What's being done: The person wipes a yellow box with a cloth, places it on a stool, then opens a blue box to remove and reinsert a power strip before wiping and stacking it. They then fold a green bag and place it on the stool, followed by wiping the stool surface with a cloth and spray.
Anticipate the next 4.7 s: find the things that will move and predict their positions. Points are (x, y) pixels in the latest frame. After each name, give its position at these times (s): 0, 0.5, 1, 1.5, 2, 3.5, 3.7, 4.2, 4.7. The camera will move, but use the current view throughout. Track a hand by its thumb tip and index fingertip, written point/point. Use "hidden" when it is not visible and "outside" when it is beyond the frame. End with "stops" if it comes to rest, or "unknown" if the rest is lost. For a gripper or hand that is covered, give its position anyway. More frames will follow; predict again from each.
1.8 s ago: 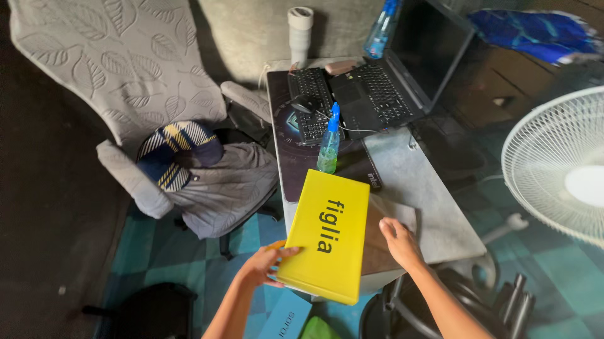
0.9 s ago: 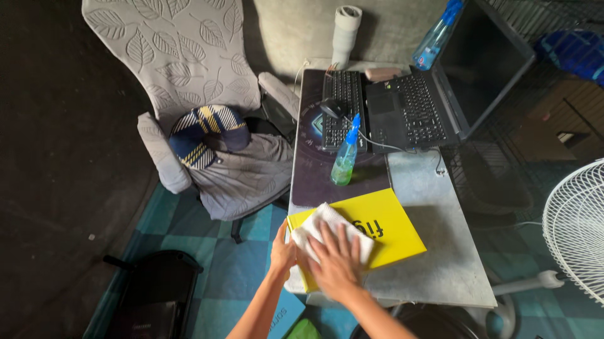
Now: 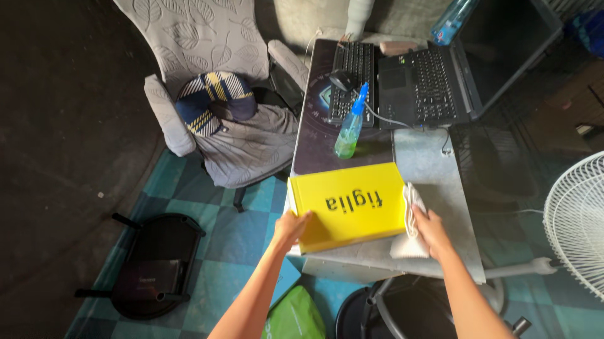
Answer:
yellow figlia shoebox lid: (349, 205) (455, 200) (457, 209) (447, 203) (408, 184) (357, 208) (359, 206) (368, 211) (362, 218)
black shoebox base: (354, 245) (358, 223) (358, 223) (358, 223) (358, 223) (364, 253) (368, 248) (371, 253) hidden
white cloth: (412, 224) (479, 260) (483, 270) (475, 270) (458, 235) (409, 206) (427, 207) (472, 225) (414, 220)
white tissue paper: hidden (356, 234) (365, 224) (358, 200) (348, 213) hidden hidden hidden hidden
left hand: (312, 213)/(300, 216) (458, 235)/(403, 192) (355, 251)/(361, 224) (329, 175)/(333, 170) (334, 225)/(328, 211) (322, 215)/(308, 208) (324, 211)/(305, 204) (329, 209)/(309, 203) (333, 224)/(306, 211)
right hand: (415, 209)/(413, 216) (483, 222)/(460, 222) (501, 247)/(486, 240) (488, 249)/(471, 247) (475, 214)/(460, 212) (396, 204)/(405, 195) (424, 196)/(427, 195) (469, 211)/(469, 204) (395, 211)/(404, 215)

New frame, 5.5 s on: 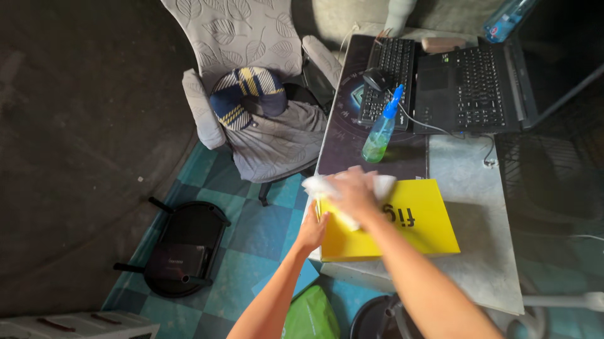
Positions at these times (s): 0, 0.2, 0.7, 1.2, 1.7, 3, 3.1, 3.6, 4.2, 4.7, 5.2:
yellow figlia shoebox lid: (387, 218) (384, 223) (393, 217) (412, 223) (402, 262) (339, 216) (398, 176) (423, 185) (384, 187) (382, 212) (269, 187)
black shoebox base: hidden hidden (394, 175) (403, 191) (396, 225) (400, 235) (398, 221) (415, 215) (379, 214) (385, 247) (303, 217)
white cloth: (347, 194) (429, 201) (459, 202) (397, 180) (470, 225) (468, 223) (474, 212) (398, 192) (445, 197) (476, 221) (419, 217)
left hand: (330, 213)/(322, 202) (331, 213)/(334, 212) (343, 223)/(330, 157) (345, 236)/(339, 180) (348, 195)/(353, 220) (357, 221)/(351, 183) (359, 219)/(355, 161) (344, 234)/(340, 175) (317, 183)/(326, 209) (317, 214)/(338, 227) (227, 227)/(249, 221)
right hand: (334, 202)/(332, 182) (420, 196)/(433, 187) (460, 199)/(467, 198) (387, 187)/(403, 176) (475, 215)/(480, 220) (471, 206)/(463, 206) (480, 200)/(480, 199) (365, 201)/(380, 183) (442, 192)/(456, 191) (487, 206)/(478, 204) (333, 200)/(362, 192)

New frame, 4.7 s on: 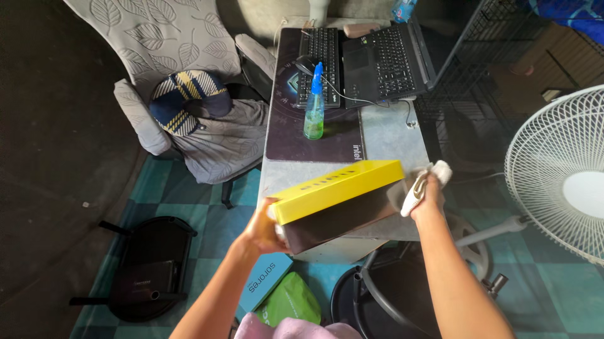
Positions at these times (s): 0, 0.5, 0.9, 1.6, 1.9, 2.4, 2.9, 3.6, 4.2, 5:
yellow figlia shoebox lid: (337, 188) (223, 179) (142, 220) (54, 278) (89, 274) (119, 283) (133, 289) (131, 287) (139, 276) (139, 276)
black shoebox base: (344, 220) (266, 201) (193, 268) hidden hidden hidden hidden hidden hidden (164, 285)
white cloth: (425, 186) (362, 191) stops
dark sorores shoebox base: hidden hidden hidden hidden hidden (281, 283) (281, 283) (281, 283) (281, 283) (276, 272)
left hand: (276, 199)/(300, 210) (188, 225)/(211, 217) (128, 273)/(112, 264) (61, 294)/(63, 283) (105, 282)/(102, 283) (141, 288)/(136, 296) (134, 306)/(143, 306) (127, 303)/(137, 299) (195, 280)/(199, 284) (260, 283)/(253, 281)
right hand: (431, 171)/(424, 170) (287, 183)/(317, 174) (168, 226)/(193, 221) (98, 254)/(114, 249) (127, 253)/(136, 242) (145, 264)/(150, 257) (153, 273)/(165, 260) (155, 273)/(171, 261) (259, 273)/(263, 271) (279, 288)/(280, 299)

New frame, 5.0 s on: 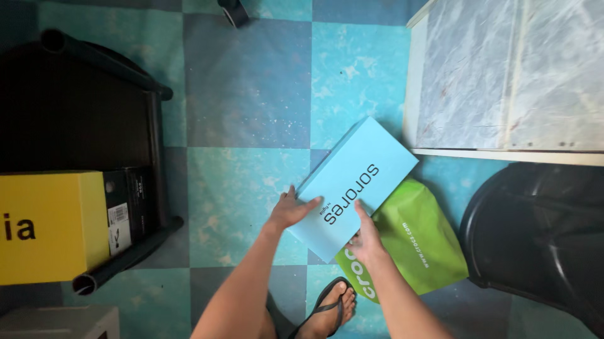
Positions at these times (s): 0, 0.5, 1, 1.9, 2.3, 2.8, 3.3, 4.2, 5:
blue sorores shoebox lid: (347, 188) (339, 198) (570, 269) hidden hidden hidden hidden hidden hidden
left hand: (320, 200)/(292, 186) (313, 227)/(289, 214) unknown

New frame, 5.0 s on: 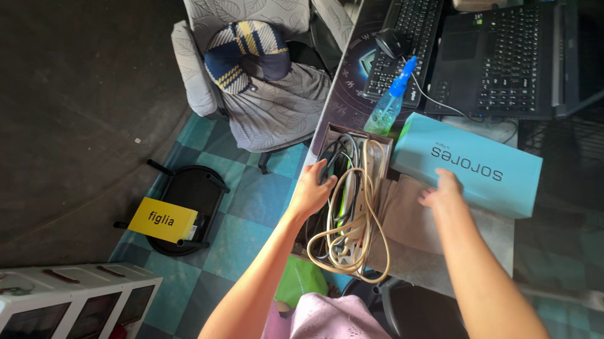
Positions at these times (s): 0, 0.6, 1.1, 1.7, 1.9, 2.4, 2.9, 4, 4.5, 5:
blue sorores shoebox lid: (467, 165) (447, 157) stops
white power strip with bundled cables: (349, 205) (355, 197) (358, 197) (354, 196) (350, 196) (349, 195) (319, 173) (317, 175) stops
clear plastic packet with pink item: hidden hidden hidden hidden hidden hidden (361, 196) (370, 195) (377, 191) (385, 189)
left hand: (333, 178)/(323, 160) (354, 181)/(335, 180) (363, 195)/(350, 170) (374, 192)/(339, 180) (371, 192)/(335, 180) (364, 193)/(336, 182) (318, 167)/(320, 167) (315, 171)/(315, 171) stops
right hand: (440, 168)/(441, 175) (365, 205)/(384, 171) (364, 196)/(374, 184) (374, 203)/(369, 189) (380, 198)/(372, 186) (378, 201)/(385, 190) (379, 193)/(381, 187) (362, 197)/(383, 166) (374, 193)/(381, 191) (385, 203)/(390, 195)

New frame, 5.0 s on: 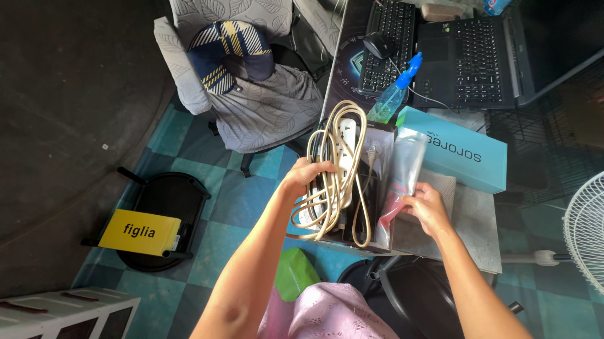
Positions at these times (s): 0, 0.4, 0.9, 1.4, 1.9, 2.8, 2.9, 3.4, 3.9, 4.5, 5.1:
white power strip with bundled cables: (333, 171) (333, 171) (333, 173) (335, 173) (343, 176) (359, 191) (357, 191) (366, 188) (369, 183) (368, 177) (367, 185)
clear plastic packet with pink item: (400, 184) (407, 187) (412, 188) (385, 181) (385, 181) hidden hidden hidden hidden hidden hidden
left hand: (333, 168)/(333, 167) (332, 168)/(332, 167) (331, 169)/(332, 169) (332, 170)/(331, 172) (348, 171)/(342, 168) (370, 178)/(345, 145) (368, 176)/(347, 147) (367, 170)/(360, 140) (366, 211)/(360, 169) (344, 221)/(353, 173) (375, 157)/(383, 126)
right hand: (402, 197)/(406, 189) (408, 198)/(402, 194) (409, 200)/(400, 197) (384, 193)/(387, 174) (382, 195)/(382, 180) (366, 189)/(378, 165) (367, 189)/(378, 164) (352, 228)/(380, 174) (350, 217)/(373, 165) (355, 236)/(383, 172) (359, 188)/(381, 167)

